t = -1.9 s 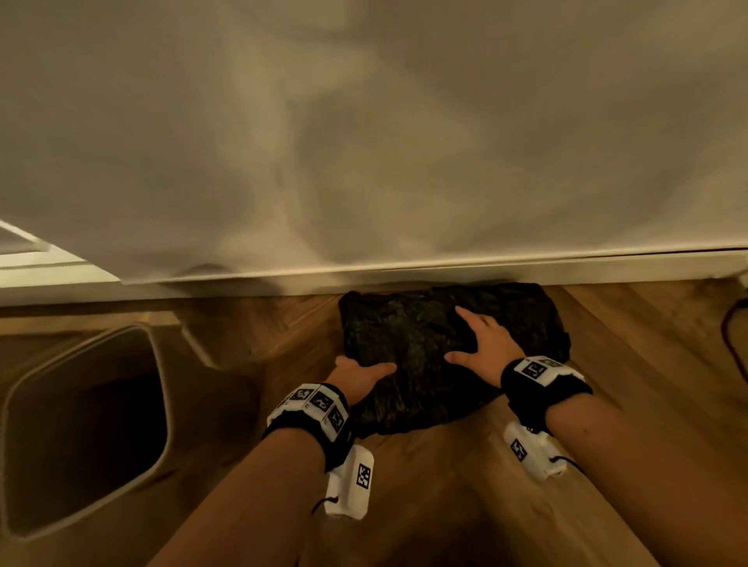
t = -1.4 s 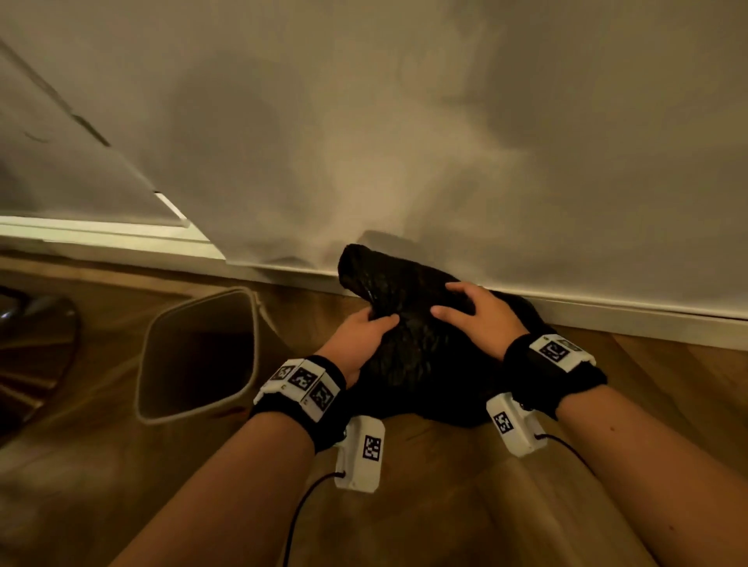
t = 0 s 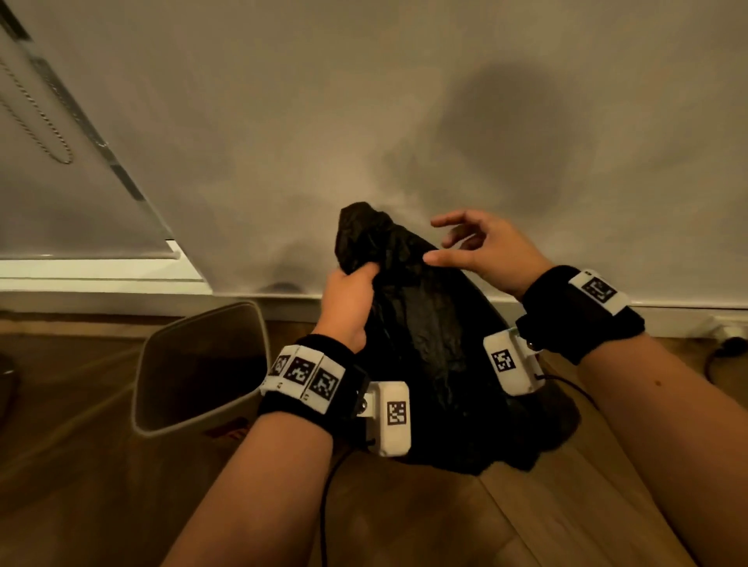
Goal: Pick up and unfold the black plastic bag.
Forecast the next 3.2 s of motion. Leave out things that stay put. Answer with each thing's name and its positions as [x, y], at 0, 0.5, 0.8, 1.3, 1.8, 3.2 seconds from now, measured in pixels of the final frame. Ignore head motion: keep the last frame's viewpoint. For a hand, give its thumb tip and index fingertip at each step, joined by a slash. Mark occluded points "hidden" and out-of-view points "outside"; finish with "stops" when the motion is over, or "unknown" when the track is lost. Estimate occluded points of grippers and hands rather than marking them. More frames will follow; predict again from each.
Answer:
black plastic bag: [438, 345] [422, 312] [435, 317] [450, 306] [459, 337] [435, 329]
left hand: [382, 262]/[385, 257] [375, 241]/[390, 241] [417, 251]/[422, 252] [364, 224]/[369, 254] [451, 226]/[467, 247] [421, 219]/[411, 202]
right hand: [427, 256]/[432, 223] [446, 252]/[440, 234] [447, 255]/[444, 248] [491, 230]/[487, 213] [443, 271]/[432, 241] [445, 259]/[448, 238]

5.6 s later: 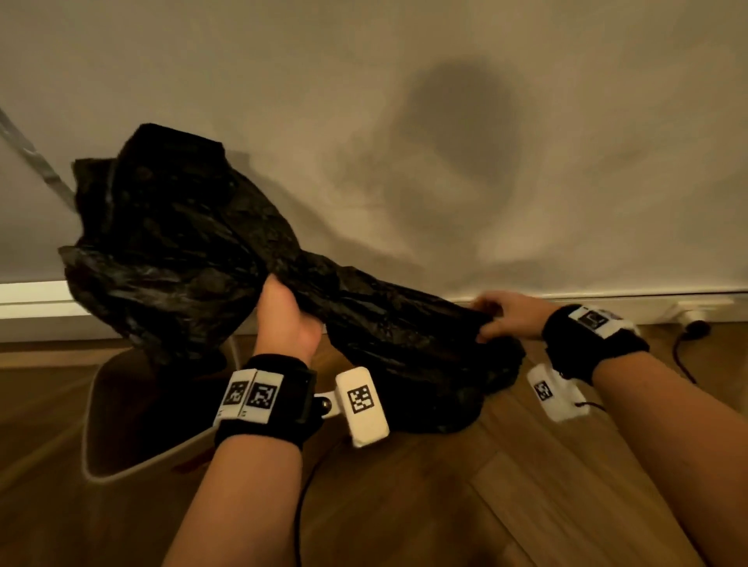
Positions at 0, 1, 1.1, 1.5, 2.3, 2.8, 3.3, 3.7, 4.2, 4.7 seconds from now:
black plastic bag: [292, 281] [318, 256] [327, 257] [317, 259] [353, 302] [356, 305] [375, 318] [350, 313] [342, 289] [392, 285]
left hand: [288, 254]/[308, 243] [328, 242]/[336, 241] [315, 228]/[327, 236] [407, 280]/[398, 275] [437, 321]/[429, 326] [462, 328]/[448, 334] [369, 272]/[361, 285] [415, 277]/[411, 290] [373, 269]/[350, 268] [432, 328]/[409, 297]
right hand: [475, 343]/[464, 315] [448, 360]/[454, 352] [451, 356]/[458, 357] [424, 359]/[424, 339] [436, 339]/[414, 316] [424, 366]/[406, 347] [462, 396]/[456, 386] [415, 372]/[413, 347] [446, 343]/[441, 300] [436, 256]/[425, 249]

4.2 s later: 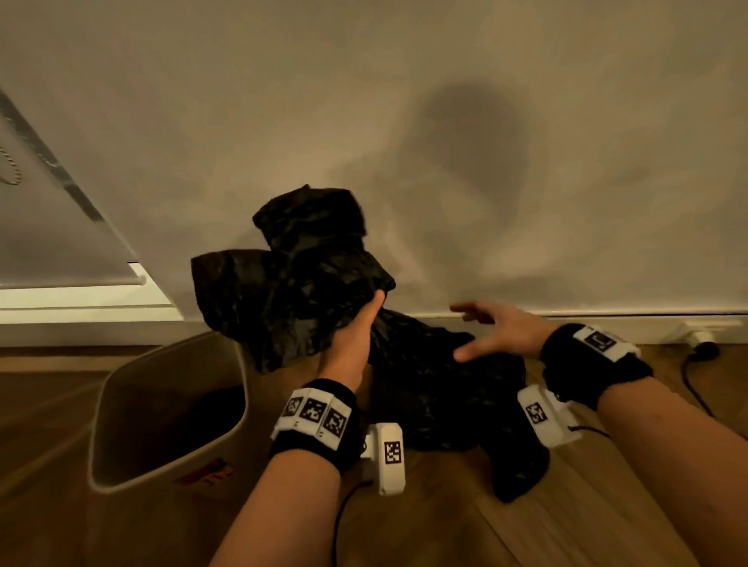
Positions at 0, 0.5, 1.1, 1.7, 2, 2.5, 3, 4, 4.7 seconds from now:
black plastic bag: [351, 304] [401, 301] [400, 320] [400, 329] [408, 325] [431, 325] [425, 337] [436, 362] [426, 304]
left hand: [382, 284]/[359, 283] [440, 345]/[417, 313] [345, 298]/[369, 287] [356, 295]/[393, 289] [397, 310]/[428, 309] [303, 303]/[267, 287] [394, 284]/[404, 300] [368, 305]/[375, 313] [350, 285]/[396, 297]
right hand: [454, 360]/[448, 316] [445, 273]/[434, 267] [468, 260]/[440, 274] [473, 273]/[486, 232] [426, 276]/[412, 286] [512, 259]/[478, 269] [447, 290]/[425, 307] [501, 244]/[480, 259] [474, 269]/[463, 279]

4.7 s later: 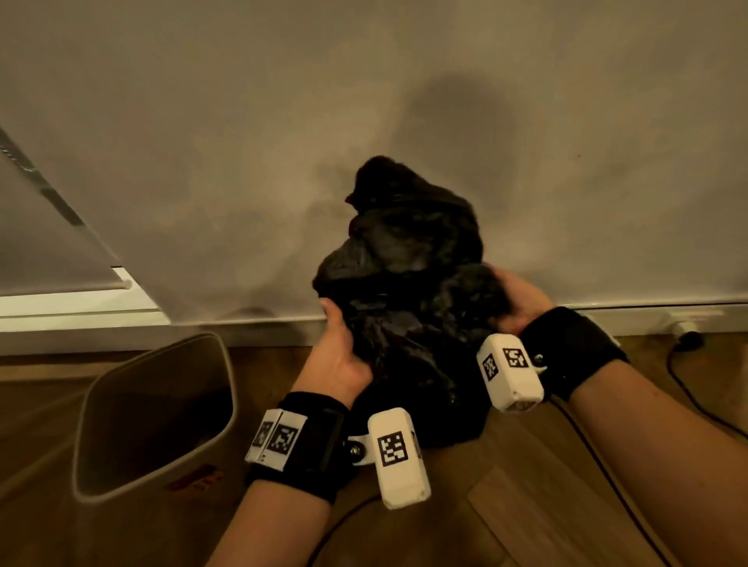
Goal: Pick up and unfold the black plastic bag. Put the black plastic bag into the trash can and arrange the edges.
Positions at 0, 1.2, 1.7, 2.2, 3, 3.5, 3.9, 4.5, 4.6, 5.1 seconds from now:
black plastic bag: [409, 304] [407, 321] [421, 322] [431, 326] [416, 337] [397, 359] [393, 333] [243, 297] [221, 301] outside
left hand: [333, 286]/[381, 297] [323, 260]/[342, 271] [375, 271]/[318, 278] [343, 332]/[320, 293] [338, 320]/[327, 244] [420, 332]/[366, 259] [364, 315]/[354, 299] [109, 227]/[143, 215] [46, 196]/[85, 195] outside
right hand: [455, 268]/[445, 278] [443, 284]/[448, 203] [454, 240]/[455, 245] [499, 261]/[509, 259] [462, 325]/[478, 214] [384, 300]/[385, 307] [496, 333]/[469, 255] [340, 383]/[300, 328] [312, 410]/[275, 350] [146, 285]/[157, 254]

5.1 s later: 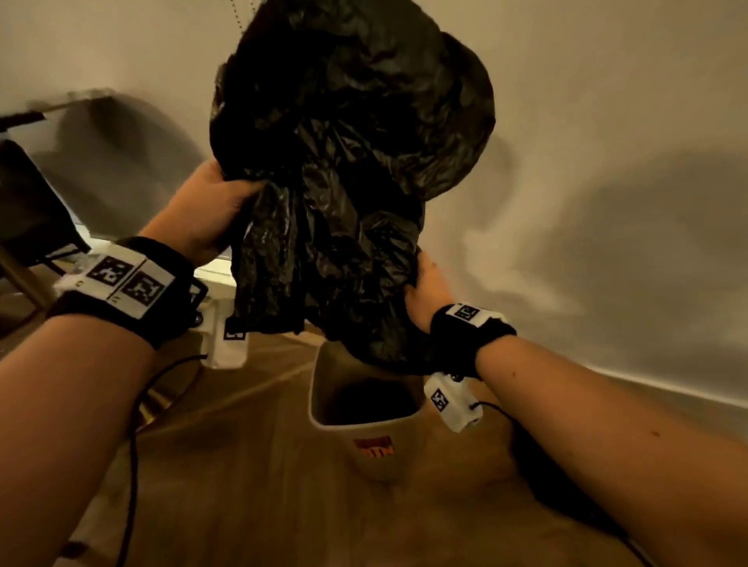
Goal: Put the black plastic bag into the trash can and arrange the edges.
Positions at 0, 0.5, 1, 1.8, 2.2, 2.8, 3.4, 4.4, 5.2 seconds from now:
black plastic bag: [345, 193] [322, 314] [352, 305] [367, 375] [374, 354] [372, 369] [369, 365] [387, 405] [379, 415]
left hand: [274, 191]/[288, 172] [272, 298]/[280, 291] [312, 305]/[315, 295] [363, 363]/[363, 347] [320, 379]/[307, 324] [269, 359]/[270, 376] [277, 355]/[290, 355] [342, 394]/[329, 361] [290, 421]/[284, 416]
right hand: [396, 281]/[403, 259] [351, 405]/[363, 381] [392, 329]/[388, 328] [366, 318]/[374, 334] [425, 330]/[416, 331] [431, 313]/[450, 306] [440, 354]/[432, 360] [389, 332]/[402, 337] [402, 421]/[440, 350]

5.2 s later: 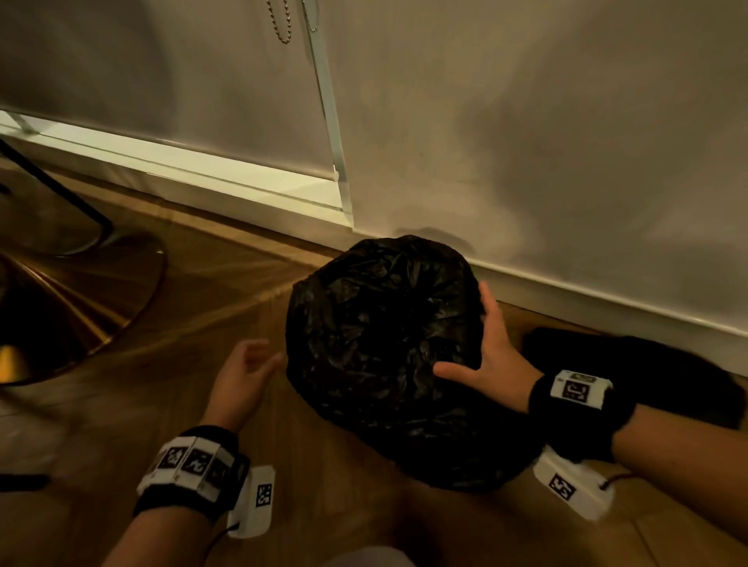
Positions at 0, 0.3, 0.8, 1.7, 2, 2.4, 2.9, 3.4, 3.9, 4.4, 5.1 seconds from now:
black plastic bag: [403, 357] [410, 358] [431, 390] [432, 407] [426, 396] [425, 377] [425, 376] [415, 351] [411, 337] [414, 316] [406, 309]
left hand: [282, 356]/[273, 348] [357, 408]/[341, 323] [365, 351]/[363, 329] [346, 366]/[360, 334] [337, 354]/[352, 326] [337, 344]/[341, 290] [386, 374]/[380, 383] [366, 340]/[368, 283] [383, 388]/[380, 354] [373, 358]/[358, 307] [313, 327]/[317, 339]
right hand: [437, 366]/[483, 277] [443, 391]/[417, 343] [398, 338]/[393, 348] [398, 412]/[390, 419] [425, 478]/[405, 417] [463, 419]/[425, 390] [448, 375]/[431, 360] [425, 347]/[404, 295] [432, 407]/[416, 364] [469, 347]/[460, 263] [512, 314]/[489, 319]

